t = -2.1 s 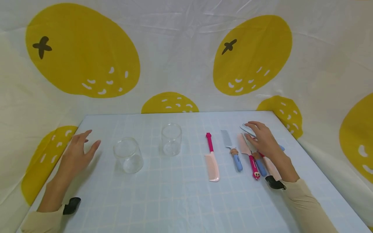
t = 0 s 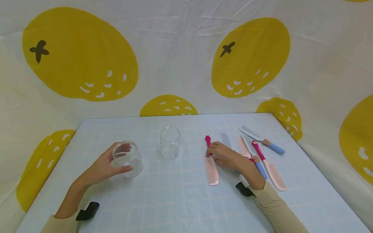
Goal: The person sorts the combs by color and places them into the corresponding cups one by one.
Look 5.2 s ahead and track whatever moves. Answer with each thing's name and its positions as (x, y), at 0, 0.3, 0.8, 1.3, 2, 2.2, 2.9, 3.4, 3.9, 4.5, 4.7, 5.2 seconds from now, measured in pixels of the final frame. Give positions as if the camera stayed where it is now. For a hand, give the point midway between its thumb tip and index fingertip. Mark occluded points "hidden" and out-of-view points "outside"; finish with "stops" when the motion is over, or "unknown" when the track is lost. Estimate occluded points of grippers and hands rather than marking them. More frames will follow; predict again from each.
pink comb with magenta handle: (210, 161) (210, 160) (206, 161) (202, 157) (202, 155) (202, 154) (195, 147) (185, 142) (170, 136) (152, 130) (144, 125) (133, 120)
right hand: (211, 160) (210, 161) (206, 158) (207, 158) (206, 156) (205, 156) (196, 153) (186, 147) (172, 140) (153, 131) (145, 128) (134, 124)

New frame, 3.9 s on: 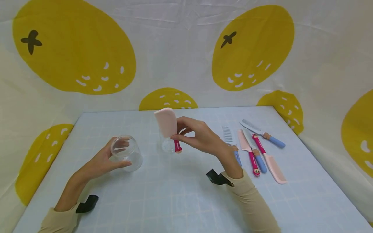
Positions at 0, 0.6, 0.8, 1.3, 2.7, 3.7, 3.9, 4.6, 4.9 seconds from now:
pink comb with magenta handle: (170, 131) (151, 126) (143, 121) (131, 115) (116, 139) (118, 145) (120, 141) stops
right hand: (171, 136) (152, 127) (143, 123) (131, 119) (115, 142) (118, 145) (120, 141) (128, 139) (135, 137)

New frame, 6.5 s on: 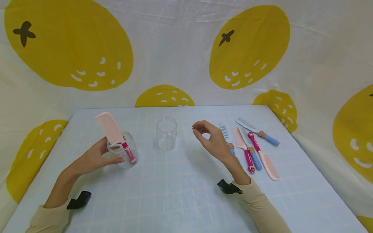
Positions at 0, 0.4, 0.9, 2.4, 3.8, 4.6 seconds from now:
pink comb with magenta handle: (242, 146) (242, 146) hidden (243, 147) (239, 146) (242, 134)
right hand: (193, 130) (204, 129) (217, 128) (238, 137) (242, 147) (243, 137)

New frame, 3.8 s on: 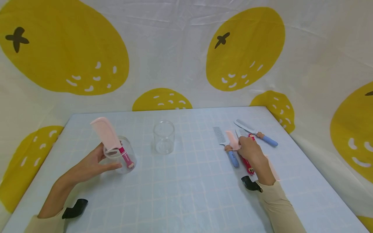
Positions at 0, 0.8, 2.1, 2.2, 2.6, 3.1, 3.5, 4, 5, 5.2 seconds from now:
pink comb with magenta handle: (237, 148) (240, 136) (220, 120) (217, 120) (208, 120) (194, 120) (183, 121) (170, 121) (150, 115) (146, 112)
right hand: (240, 148) (241, 139) (220, 121) (218, 121) (208, 119) (193, 120) (182, 122) (169, 121) (149, 115) (145, 111)

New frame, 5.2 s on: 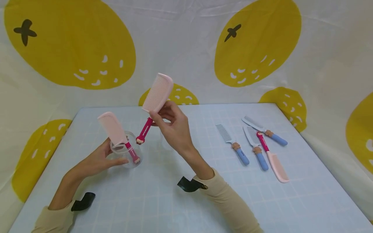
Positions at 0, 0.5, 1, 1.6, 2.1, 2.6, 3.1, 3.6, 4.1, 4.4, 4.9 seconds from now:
pink comb with magenta handle: (153, 109) (138, 113) (126, 126) (119, 137) (120, 139) stops
right hand: (151, 108) (135, 114) (124, 126) (117, 135) (118, 137) (123, 134) (137, 133) (156, 131) (173, 131) (182, 131) (197, 131)

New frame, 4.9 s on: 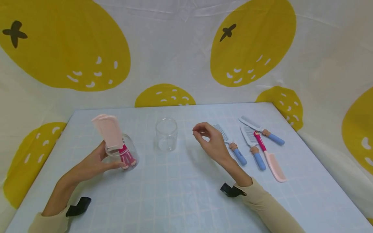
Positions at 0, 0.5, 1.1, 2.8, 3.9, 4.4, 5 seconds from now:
pink comb with magenta handle: (269, 157) (269, 157) (269, 157) (270, 157) (267, 157) (260, 152) (250, 141)
right hand: (193, 132) (211, 132) (229, 134) (264, 153) (263, 154) (262, 149) (256, 145)

